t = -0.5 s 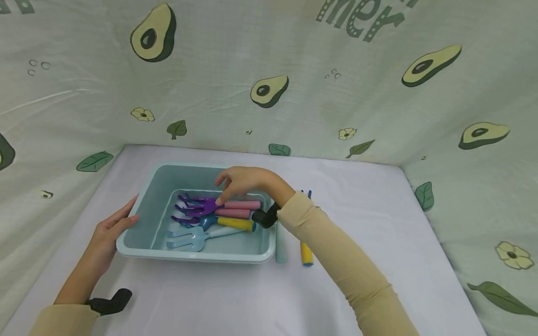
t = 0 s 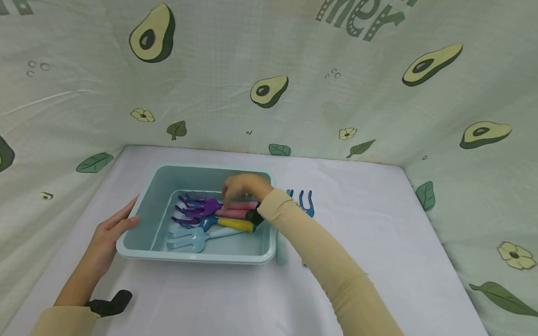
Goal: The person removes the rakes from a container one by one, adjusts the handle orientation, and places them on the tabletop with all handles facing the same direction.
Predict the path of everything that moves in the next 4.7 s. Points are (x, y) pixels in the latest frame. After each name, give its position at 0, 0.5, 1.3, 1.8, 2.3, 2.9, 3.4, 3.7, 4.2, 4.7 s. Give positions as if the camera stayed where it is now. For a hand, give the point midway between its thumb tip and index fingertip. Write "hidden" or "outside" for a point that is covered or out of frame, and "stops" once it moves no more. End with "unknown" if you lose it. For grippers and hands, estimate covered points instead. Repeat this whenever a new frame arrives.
purple rake with pink handle: (221, 205) (222, 206) (222, 209) (218, 211) (205, 201) (197, 187) (211, 176) (225, 171) (260, 174) (289, 185)
right hand: (221, 203) (230, 211) (242, 211) (237, 214) (224, 211) (217, 202) (227, 194) (239, 192) (269, 198) (296, 210)

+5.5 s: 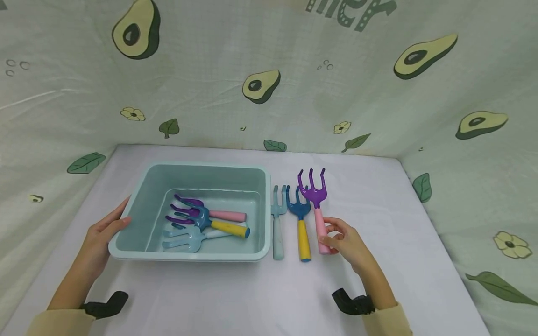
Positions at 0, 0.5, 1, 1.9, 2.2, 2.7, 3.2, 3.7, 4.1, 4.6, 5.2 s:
purple rake with pink handle: (318, 209) (326, 220) stops
right hand: (324, 230) (332, 241) (334, 243) (334, 243) (333, 243) (333, 242) (336, 231) (313, 204) (283, 193) (242, 194) (206, 217)

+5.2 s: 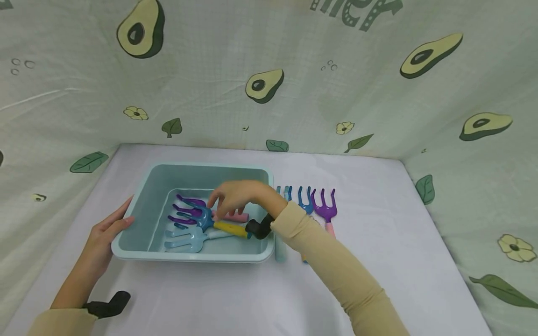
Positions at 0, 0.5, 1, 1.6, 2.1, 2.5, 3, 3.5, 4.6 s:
light blue rake with pale handle: (208, 236) (208, 236) (208, 236) (208, 239) (209, 239) (200, 237) (186, 218) (181, 204) (198, 183)
right hand: (209, 217) (209, 237) (215, 235) (225, 239) (226, 239) (216, 240) (205, 226) (201, 215) (218, 198)

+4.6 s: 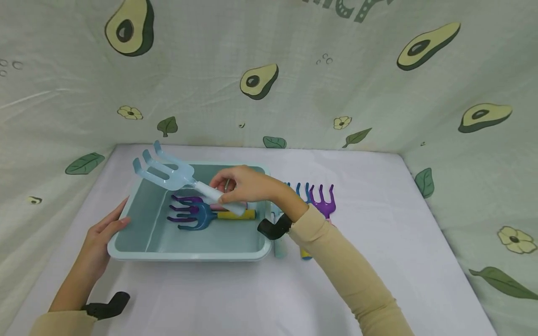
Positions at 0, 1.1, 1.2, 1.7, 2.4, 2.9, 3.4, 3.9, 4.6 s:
light blue rake with pale handle: (192, 182) (277, 180) (285, 181) (318, 194) (347, 211) (354, 220) stops
right hand: (213, 197) (292, 200) (300, 202) (330, 215) (356, 230) (363, 238) (362, 236) stops

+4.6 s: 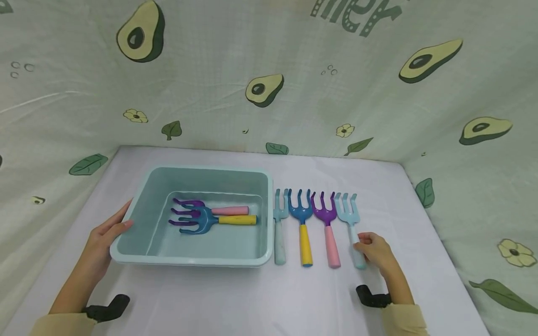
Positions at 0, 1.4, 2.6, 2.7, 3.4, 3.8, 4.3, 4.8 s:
right hand: (362, 244) (310, 204) (221, 199) (218, 201) (221, 220) (227, 223) (238, 228) (233, 229)

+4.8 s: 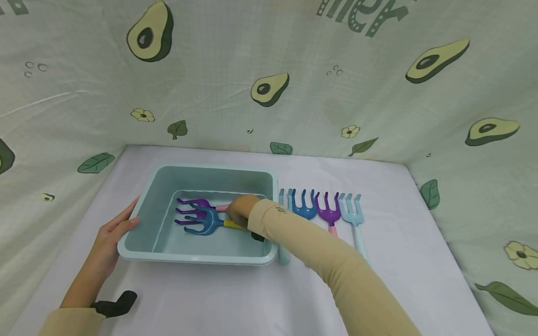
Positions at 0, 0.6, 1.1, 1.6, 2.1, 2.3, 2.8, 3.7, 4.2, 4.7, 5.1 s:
blue rake with yellow handle: (223, 223) (222, 226) (220, 226) (211, 226) (205, 213) (202, 208) (199, 197) (235, 173) (280, 177) (326, 193) (356, 211)
right hand: (238, 228) (242, 233) (238, 233) (228, 235) (220, 226) (216, 222) (215, 213) (245, 193) (287, 200) (333, 216) (361, 229)

